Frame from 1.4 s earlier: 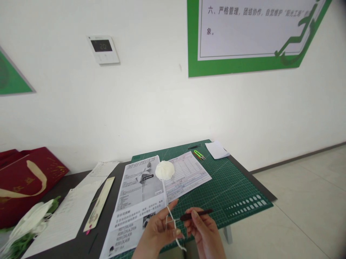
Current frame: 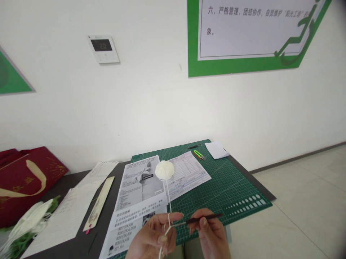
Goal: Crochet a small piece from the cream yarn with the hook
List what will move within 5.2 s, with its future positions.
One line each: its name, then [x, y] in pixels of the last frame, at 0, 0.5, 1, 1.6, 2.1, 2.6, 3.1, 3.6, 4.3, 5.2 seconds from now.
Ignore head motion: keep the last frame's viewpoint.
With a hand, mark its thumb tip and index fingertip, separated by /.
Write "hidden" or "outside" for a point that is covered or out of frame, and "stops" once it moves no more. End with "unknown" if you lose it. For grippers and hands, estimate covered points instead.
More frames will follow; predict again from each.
dark-handled crochet hook: [197, 220] [191, 216] [190, 217] [190, 216] [180, 241] [191, 224] [196, 222] [197, 225] [192, 214] [191, 215]
cream yarn strand with crochet stitches: [167, 232] [174, 228] [175, 228] [175, 228] [173, 221] [169, 231] [166, 234] [166, 241] [177, 230] [177, 229]
left hand: [167, 244]/[180, 217] [181, 235]/[180, 205] [181, 233]/[174, 197] [181, 232]/[176, 200] [179, 228]/[176, 199] [170, 242]/[181, 210] [164, 249]/[180, 214] [160, 256]/[180, 220] [184, 236]/[182, 204] [184, 235]/[178, 198]
right hand: [202, 221]/[196, 219] [196, 213]/[190, 213] [193, 214]/[187, 214] [193, 212]/[187, 213] [179, 238]/[177, 228] [194, 226]/[189, 221] [201, 221]/[195, 220] [202, 224]/[197, 224] [195, 213]/[190, 213] [194, 212]/[188, 213]

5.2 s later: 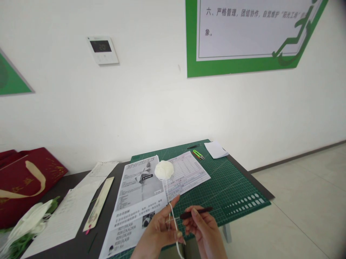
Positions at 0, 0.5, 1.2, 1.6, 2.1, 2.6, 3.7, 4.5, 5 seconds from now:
dark-handled crochet hook: [190, 214] [192, 222] [192, 227] [197, 222] [195, 216] [190, 215] [189, 214] [186, 234] [190, 225]
cream yarn strand with crochet stitches: [176, 228] [173, 220] [168, 232] [167, 232] [171, 233] [175, 227] [176, 228] [175, 219] [168, 230]
left hand: [183, 234]/[178, 197] [176, 220]/[169, 197] [169, 245]/[181, 212] [163, 249]/[179, 216] [171, 244]/[180, 215] [183, 232]/[179, 199] [183, 237]/[176, 198] [180, 224]/[174, 199] [167, 245]/[180, 212]
right hand: [193, 211]/[188, 212] [187, 221]/[183, 216] [197, 230]/[192, 226] [203, 222]/[197, 221] [201, 214]/[195, 213] [194, 211]/[188, 212] [193, 211]/[188, 211] [181, 231]/[176, 221] [192, 227]/[187, 223]

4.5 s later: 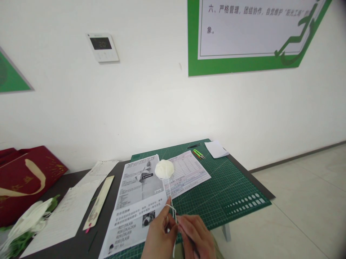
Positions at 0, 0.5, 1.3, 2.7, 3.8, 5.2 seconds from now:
dark-handled crochet hook: [187, 234] [191, 225] [197, 221] [189, 212] [183, 213] [191, 210]
cream yarn strand with crochet stitches: [175, 219] [168, 230] [164, 236] [174, 226] [169, 223] [174, 234]
left hand: [180, 224]/[175, 198] [168, 244]/[181, 212] [159, 252]/[180, 220] [180, 232]/[174, 196] [176, 227]/[175, 199] [181, 239]/[182, 204]
right hand: [181, 231]/[177, 221] [193, 227]/[188, 223] [203, 221]/[198, 220] [192, 210]/[186, 209] [187, 208]/[182, 208] [195, 202]/[193, 206]

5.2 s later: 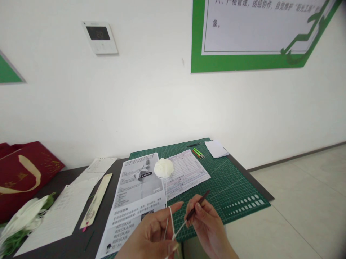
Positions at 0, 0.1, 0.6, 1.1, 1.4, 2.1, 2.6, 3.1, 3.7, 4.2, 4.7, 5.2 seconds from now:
dark-handled crochet hook: [192, 212] [193, 212] [194, 213] [196, 215] [197, 216] [198, 217] [198, 223] [199, 218] [199, 213] [202, 210] stops
cream yarn strand with crochet stitches: [174, 237] [174, 237] [172, 235] [172, 234] [172, 235] [171, 235] [172, 236] [175, 228] [176, 224] [179, 223] [181, 225] [184, 226]
left hand: [181, 243]/[183, 206] [181, 243]/[182, 205] [181, 241]/[182, 203] [181, 242]/[184, 206] [180, 242]/[183, 205] [180, 242]/[183, 205] [182, 241]/[184, 206] [183, 231]/[181, 200] [181, 225]/[176, 195] [183, 224]/[176, 193] [184, 224]/[179, 193] [186, 228]/[181, 196]
right hand: [196, 204]/[193, 208] [197, 204]/[194, 208] [198, 207]/[195, 210] [201, 211]/[196, 214] [201, 213]/[196, 217] [201, 216]/[195, 220] [199, 224]/[191, 227] unknown

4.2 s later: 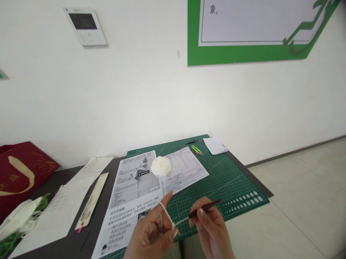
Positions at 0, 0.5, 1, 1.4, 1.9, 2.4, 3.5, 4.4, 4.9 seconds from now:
dark-handled crochet hook: [198, 212] [198, 212] [199, 211] [203, 212] [205, 214] [192, 202] [172, 160] [172, 165] [171, 165]
cream yarn strand with crochet stitches: [174, 226] [176, 228] [179, 229] [178, 226] [178, 233] [176, 232] [162, 177] [164, 179] [162, 170]
left hand: [177, 227]/[172, 194] [179, 228]/[175, 194] [181, 232]/[177, 197] [180, 227]/[175, 194] [181, 237]/[181, 199] [177, 242]/[186, 205] [163, 180]/[170, 168] [165, 182]/[170, 171] [165, 171]/[165, 164]
right hand: [200, 211]/[197, 211] [200, 209]/[198, 211] [202, 208]/[201, 211] [202, 210]/[201, 211] [202, 208]/[201, 218] [187, 191]/[191, 201] [169, 156]/[172, 161] [169, 161]/[172, 164] [169, 162]/[169, 165]

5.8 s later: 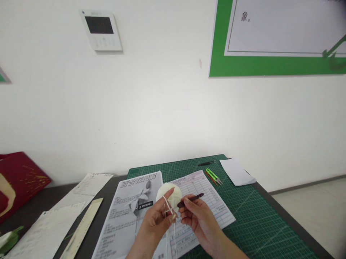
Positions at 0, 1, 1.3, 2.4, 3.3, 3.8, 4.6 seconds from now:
dark-handled crochet hook: [186, 201] [188, 200] [187, 201] [187, 200] [189, 201] [192, 199] [194, 201]
cream yarn strand with crochet stitches: [172, 213] [173, 213] [172, 213] [173, 210] [174, 219] stops
right hand: [184, 199]/[183, 202] [186, 198]/[185, 199] [186, 199]/[185, 200] [186, 197]/[185, 199] [188, 196]/[187, 201] [191, 195]/[190, 200] [192, 200]/[191, 205]

